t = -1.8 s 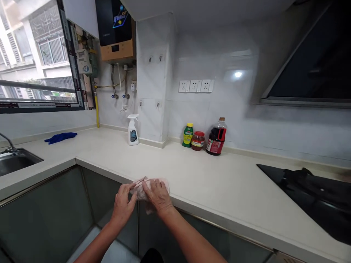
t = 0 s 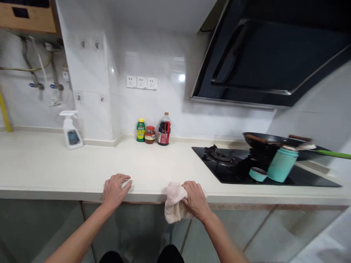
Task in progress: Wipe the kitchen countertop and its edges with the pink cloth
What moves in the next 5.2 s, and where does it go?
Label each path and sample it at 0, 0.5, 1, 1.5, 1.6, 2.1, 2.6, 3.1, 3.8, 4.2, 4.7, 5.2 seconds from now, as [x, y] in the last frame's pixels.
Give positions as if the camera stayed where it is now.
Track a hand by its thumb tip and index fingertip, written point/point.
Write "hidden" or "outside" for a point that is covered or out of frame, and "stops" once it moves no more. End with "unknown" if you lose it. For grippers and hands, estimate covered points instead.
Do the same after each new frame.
pink cloth: [177, 202] [219, 174] [196, 187] [203, 192] [208, 196] [234, 228] [219, 200] [187, 185] [153, 190] [210, 193] [245, 193] [196, 190]
left hand: [130, 180]/[131, 179] [130, 179]/[130, 181] [140, 182]/[140, 181] [188, 194]/[193, 191] [192, 193]/[197, 192] [213, 200]/[223, 200] [194, 175]/[197, 170] [150, 170]/[151, 170] [127, 171]/[127, 172] [127, 173]/[127, 173] stops
right hand: [180, 193]/[181, 190] [218, 165]/[220, 159] [197, 182]/[199, 178] [207, 184]/[210, 186] [217, 188]/[218, 191] [264, 212]/[260, 204] [237, 179]/[232, 176] [191, 174]/[191, 169] [152, 206]/[150, 182] [208, 185]/[204, 180] [245, 186]/[246, 186] [193, 192]/[206, 190]

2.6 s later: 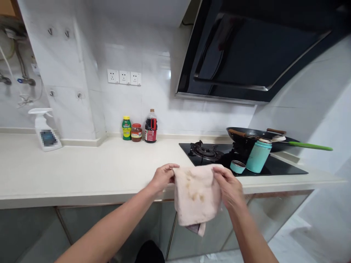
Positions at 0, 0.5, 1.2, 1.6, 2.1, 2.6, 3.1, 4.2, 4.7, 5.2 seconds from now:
pink cloth: [197, 196] [170, 183] [133, 191] [191, 189] [224, 186] [178, 187] [227, 186] hidden [103, 219] [68, 240]
left hand: [174, 173]/[178, 167] [131, 171]/[133, 170] [106, 173]/[108, 174] [107, 175]/[108, 175] [108, 176]/[109, 176] [109, 177]/[109, 177] [109, 176]/[109, 177] [110, 177]/[110, 178] [103, 220]/[102, 201] [58, 222]/[63, 219]
right hand: [215, 174]/[211, 171] [173, 172]/[175, 167] [131, 208]/[131, 183] [189, 182]/[187, 177] [225, 180]/[226, 179] [175, 189]/[188, 187] [230, 181]/[242, 182] unknown

